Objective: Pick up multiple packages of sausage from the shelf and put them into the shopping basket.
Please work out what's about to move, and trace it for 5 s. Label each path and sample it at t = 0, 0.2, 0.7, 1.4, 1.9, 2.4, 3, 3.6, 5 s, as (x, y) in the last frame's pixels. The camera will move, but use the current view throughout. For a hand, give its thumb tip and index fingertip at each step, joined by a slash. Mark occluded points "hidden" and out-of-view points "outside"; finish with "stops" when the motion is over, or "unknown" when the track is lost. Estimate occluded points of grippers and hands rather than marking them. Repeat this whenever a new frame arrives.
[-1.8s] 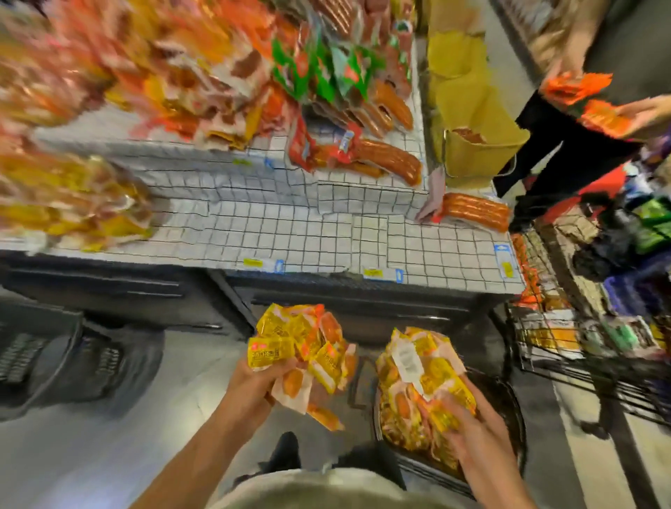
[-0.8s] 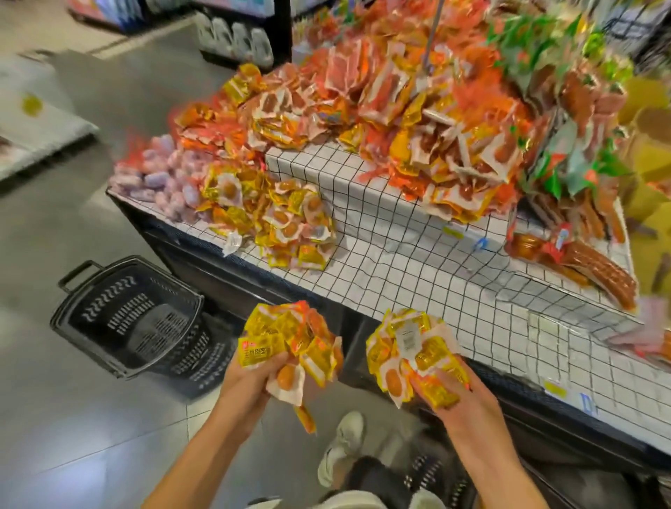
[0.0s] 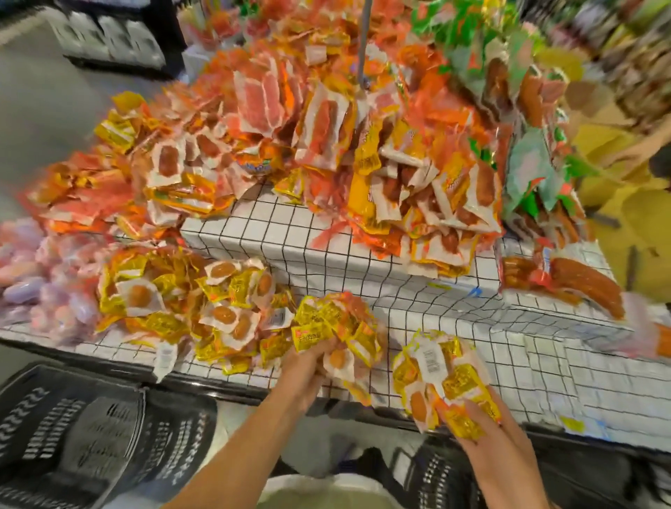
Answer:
net bag of yellow snack packets: (338, 336) (337, 335) (308, 345) hidden hidden hidden hidden hidden hidden
net bag of yellow snack packets: (442, 383) (443, 397) (371, 327) (334, 325) (334, 330) (334, 336) stops
left hand: (337, 344)/(337, 341) (320, 360)/(323, 356) (281, 319)/(285, 299) (337, 351)/(338, 313) (323, 361)/(333, 322) (371, 486)/(374, 435) outside outside outside
right hand: (460, 406)/(468, 382) (455, 423)/(466, 398) (390, 343)/(397, 318) (346, 370)/(361, 322) (353, 400)/(375, 370) outside/(461, 494) outside outside outside

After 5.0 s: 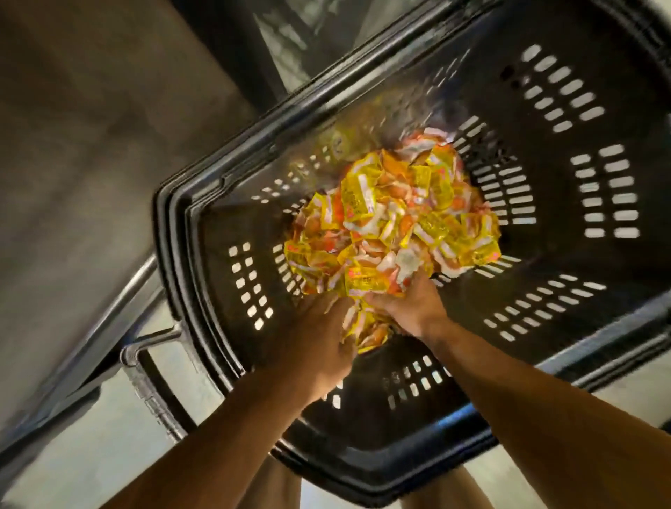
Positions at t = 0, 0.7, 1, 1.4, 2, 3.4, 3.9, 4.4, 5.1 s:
net bag of yellow snack packets: (377, 285) (407, 302) (413, 294) (379, 283) (366, 279) hidden hidden hidden hidden
net bag of yellow snack packets: (459, 233) (459, 233) (459, 233) (459, 233) (446, 219) hidden hidden hidden hidden
left hand: (354, 329)/(354, 293) (375, 302)/(346, 298) (380, 265)/(421, 263) (403, 274)/(367, 237) (371, 275)/(358, 229) unknown
right hand: (363, 299)/(399, 269) (434, 323)/(446, 301) (451, 329)/(452, 306) (443, 307)/(453, 292) (428, 258)/(483, 205) unknown

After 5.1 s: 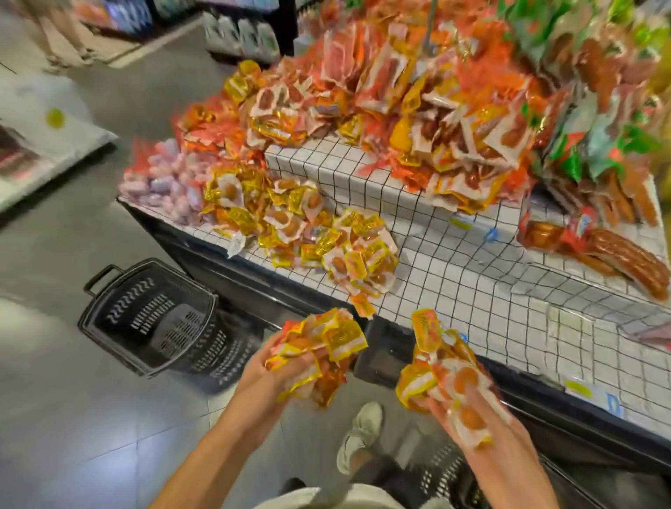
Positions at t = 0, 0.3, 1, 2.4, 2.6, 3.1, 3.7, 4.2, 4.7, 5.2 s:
net bag of yellow snack packets: (317, 355) (352, 250) (357, 233) (351, 235) (355, 231) (363, 245) stops
net bag of yellow snack packets: (446, 380) (457, 305) (438, 296) (419, 282) stops
left hand: (317, 364)/(309, 328) (351, 231)/(343, 205) (362, 222)/(368, 194) (369, 238)/(381, 218) (366, 232)/(378, 215) (374, 291)/(389, 278) (470, 506)/(495, 499) outside (568, 504)/(574, 501) outside
right hand: (465, 388)/(458, 360) (471, 301)/(465, 288) (438, 288)/(443, 281) (406, 300)/(430, 284) (403, 322)/(425, 297) (416, 395)/(443, 374) outside outside outside outside

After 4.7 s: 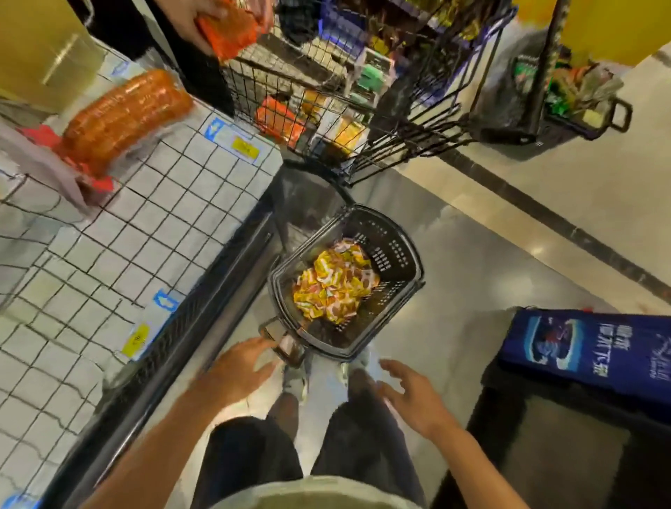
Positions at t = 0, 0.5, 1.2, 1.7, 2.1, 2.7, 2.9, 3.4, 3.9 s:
net bag of yellow snack packets: hidden (328, 266) (334, 263) (333, 265) (330, 268) (334, 266) (332, 265) (343, 290) outside
net bag of yellow snack packets: hidden (350, 253) (350, 253) (348, 253) (342, 254) (365, 263) (370, 270) (392, 277) (398, 383)
left hand: (271, 364)/(275, 343) (325, 337)/(325, 328) (337, 266)/(318, 262) (328, 281)/(321, 275) (328, 277)/(324, 273) (331, 281)/(324, 272) (331, 283)/(321, 274) (336, 312)/(312, 300) outside/(267, 486)
right hand: (378, 386)/(379, 367) (361, 321)/(356, 315) (360, 285)/(356, 279) (356, 267)/(356, 252) (342, 272)/(347, 242) (369, 272)/(373, 266) (375, 283)/(377, 277) (387, 293)/(378, 282) (388, 366)/(366, 344)

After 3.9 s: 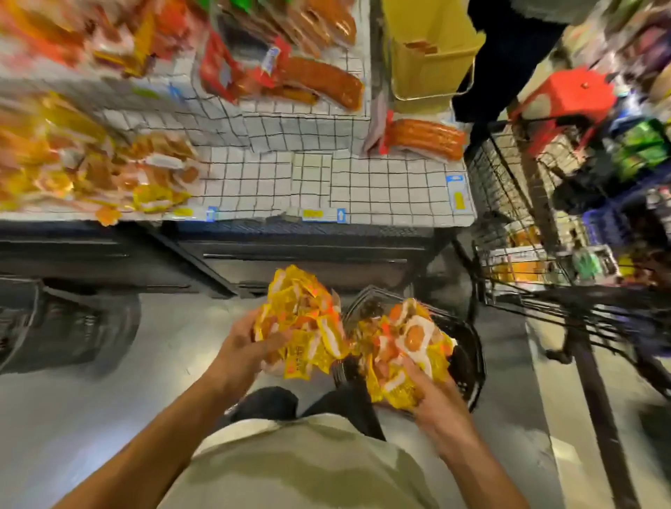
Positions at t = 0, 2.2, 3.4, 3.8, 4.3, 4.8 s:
net bag of yellow snack packets: (301, 320) (66, 111) hidden hidden hidden hidden
net bag of yellow snack packets: (407, 352) (199, 158) (119, 138) (130, 147) stops
left hand: (293, 334)/(291, 316) (111, 152)/(94, 113) (114, 172)/(105, 111) (109, 161)/(115, 117) (51, 167)/(70, 150) (99, 255)/(121, 229)
right hand: (400, 361)/(400, 345) (189, 163)/(214, 152) (123, 172)/(123, 100) (130, 172)/(145, 108) (132, 205)/(153, 172) (163, 306)/(190, 277)

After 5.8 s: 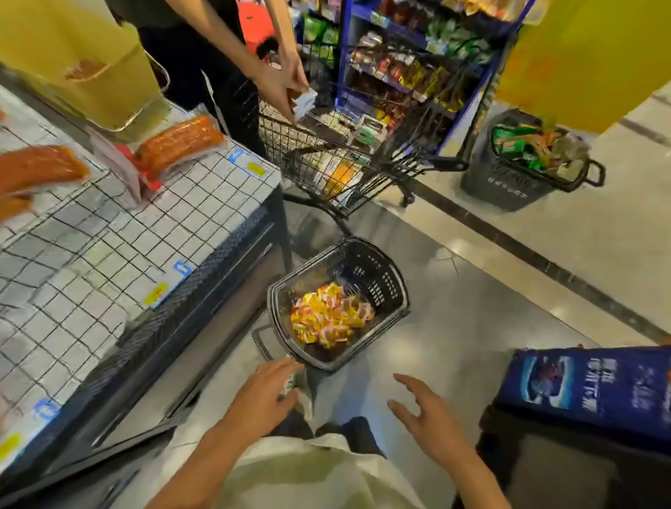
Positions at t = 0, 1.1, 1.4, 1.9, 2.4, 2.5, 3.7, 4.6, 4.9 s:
net bag of yellow snack packets: (330, 331) (330, 331) (332, 331) (330, 330) (338, 324) (341, 320) (327, 336) (325, 336) (318, 323)
left hand: (296, 391)/(303, 363) (333, 335)/(330, 329) (330, 341)/(320, 333) (328, 335)/(325, 331) (328, 322)/(326, 324) (321, 312)/(320, 318) (329, 335)/(321, 325) (326, 332)/(318, 320) (321, 315)/(309, 307)
right hand: (388, 401)/(392, 375) (355, 319)/(354, 312) (334, 329)/(343, 317) (324, 327)/(332, 321) (338, 318)/(340, 305) (343, 311)/(346, 302) (344, 320)/(359, 297) (351, 317)/(357, 303) (360, 307)/(366, 294)

